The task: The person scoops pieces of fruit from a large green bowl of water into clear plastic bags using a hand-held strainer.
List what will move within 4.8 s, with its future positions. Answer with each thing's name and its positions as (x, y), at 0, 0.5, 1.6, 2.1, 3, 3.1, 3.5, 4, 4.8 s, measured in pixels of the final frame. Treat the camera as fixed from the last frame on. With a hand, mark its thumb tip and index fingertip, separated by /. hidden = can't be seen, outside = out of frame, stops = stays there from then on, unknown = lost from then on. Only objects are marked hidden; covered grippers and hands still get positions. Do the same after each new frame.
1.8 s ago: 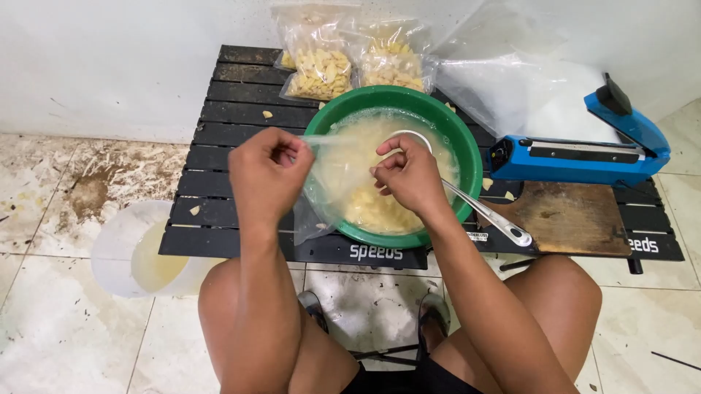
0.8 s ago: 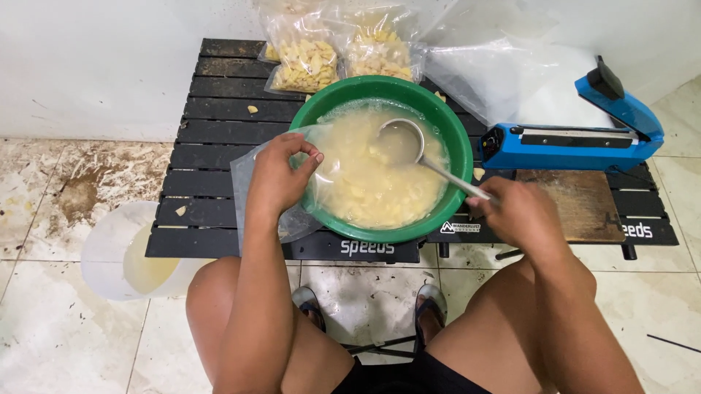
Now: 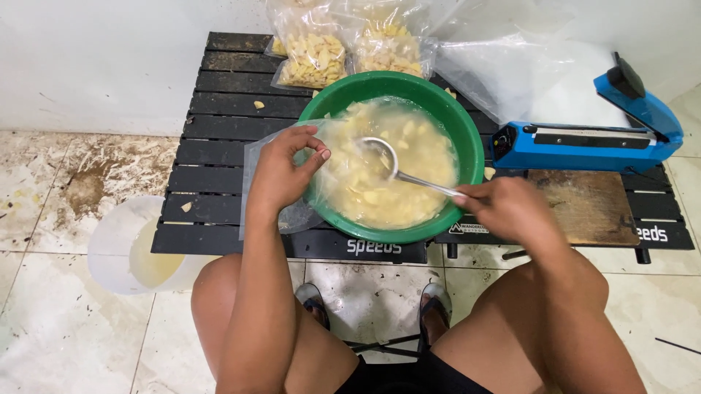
metal hand strainer: (410, 178) (427, 184) (399, 196) (420, 178) (416, 180) (412, 182) (415, 181) stops
right hand: (464, 204)/(458, 198) (481, 211)/(480, 204) (449, 216)/(439, 206) (470, 207)/(460, 200) (458, 210)/(450, 197) (467, 211)/(458, 200) (462, 214)/(453, 201) (471, 213)/(461, 200) (471, 212)/(459, 199)

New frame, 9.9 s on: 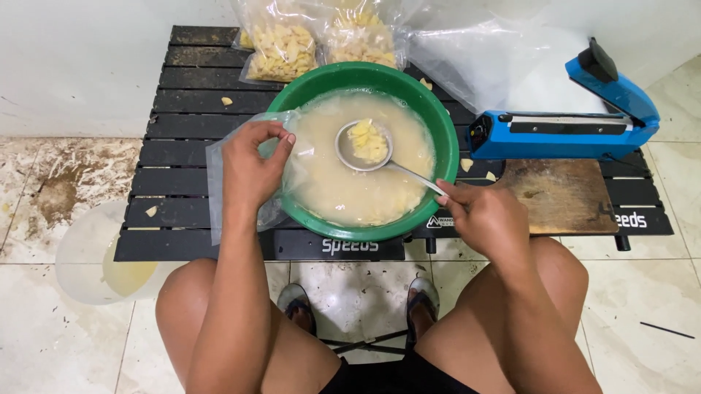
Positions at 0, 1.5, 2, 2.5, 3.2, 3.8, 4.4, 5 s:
metal hand strainer: (401, 169) (398, 159) (409, 168) (410, 158) (414, 147) (404, 158) (412, 149) (406, 156)
right hand: (450, 205)/(441, 189) (451, 200)/(450, 181) (462, 196)/(463, 195) (456, 183)/(459, 178) (458, 186)/(455, 179) (452, 186)/(450, 179) (460, 187)/(457, 179) (458, 187)/(454, 179)

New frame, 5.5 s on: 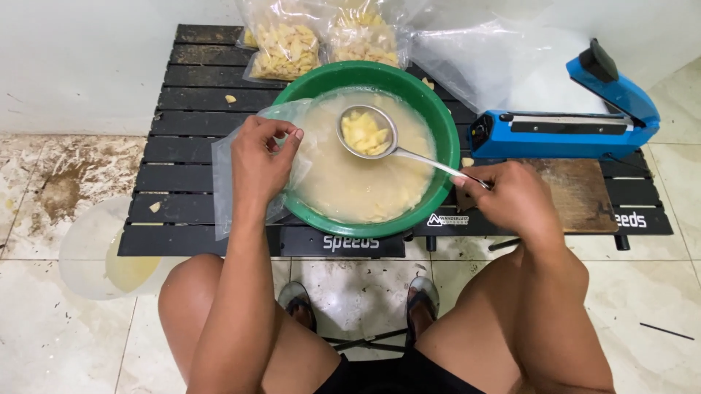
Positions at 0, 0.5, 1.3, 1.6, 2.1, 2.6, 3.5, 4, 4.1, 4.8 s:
metal hand strainer: (407, 155) (414, 151) (401, 163) (409, 157) (395, 171) (387, 188) (382, 191) (400, 173) (400, 175) (348, 166)
small clear plastic bag: (262, 166) (263, 166) (263, 167) (260, 171) (262, 171) (274, 167) (274, 164) (295, 125) (288, 131) (276, 138)
left hand: (298, 134)/(294, 135) (298, 133)/(294, 134) (300, 138)/(297, 136) (296, 146)/(297, 143) (298, 150)/(300, 148) (329, 156)/(331, 153) (360, 164)/(358, 161) (338, 151)/(337, 147) (338, 152)/(337, 149) (380, 164)/(376, 166)
right hand: (464, 188)/(462, 181) (467, 186)/(464, 179) (459, 191)/(453, 183) (463, 194)/(460, 183) (455, 199)/(448, 190) (450, 210)/(442, 200) (441, 211)/(439, 203) (459, 200)/(461, 193) (459, 201)/(459, 192) (404, 192)/(398, 181)

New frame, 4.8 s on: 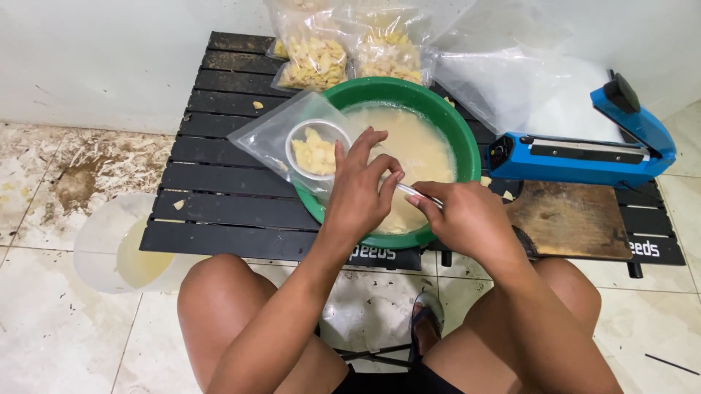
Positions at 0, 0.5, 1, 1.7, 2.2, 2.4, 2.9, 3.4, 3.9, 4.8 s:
metal hand strainer: (367, 175) (358, 156) (342, 172) (341, 160) (342, 145) (339, 155) (359, 142) (404, 140) (474, 128) (403, 186)
small clear plastic bag: (301, 142) (299, 130) (286, 160) (296, 160) (302, 156) (297, 155) (300, 158) (307, 164) (321, 167) (315, 177)
left hand: (399, 175)/(395, 177) (354, 135)/(354, 133) (278, 122)/(281, 128) (299, 126)/(297, 122) (293, 126)/(289, 122) (288, 123)/(285, 123) (296, 133)/(299, 132) (291, 147)/(316, 145) (301, 146)/(327, 135) (304, 152)/(312, 143)
right hand: (420, 203)/(414, 192) (432, 171)/(424, 177) (434, 176)/(396, 170) (430, 166)/(393, 144) (433, 160)/(406, 137) (419, 157)/(400, 147) (444, 157)/(418, 147) (532, 180)/(481, 152) (538, 155)/(524, 134) (450, 199)/(442, 193)

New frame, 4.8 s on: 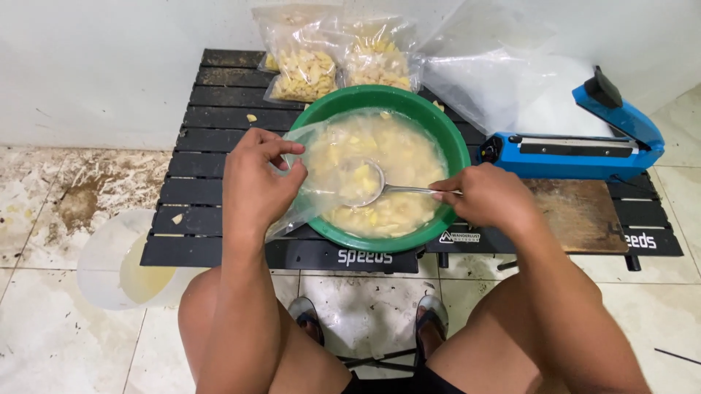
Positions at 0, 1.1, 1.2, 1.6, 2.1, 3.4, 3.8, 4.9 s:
metal hand strainer: (396, 188) (422, 178) (420, 183) (416, 179) (421, 186) (426, 176) (425, 178) (427, 173)
left hand: (295, 160)/(302, 151) (297, 165)/(318, 154) (296, 164)/(317, 151) (294, 162)/(315, 150) (303, 169)/(313, 144) (294, 164)/(309, 137) (286, 158)/(306, 131) (291, 159)/(312, 142)
right hand: (443, 199)/(436, 194) (464, 203)/(456, 194) (462, 208)/(453, 198) (453, 205)/(443, 197) (465, 210)/(456, 194) (470, 203)/(467, 191) stops

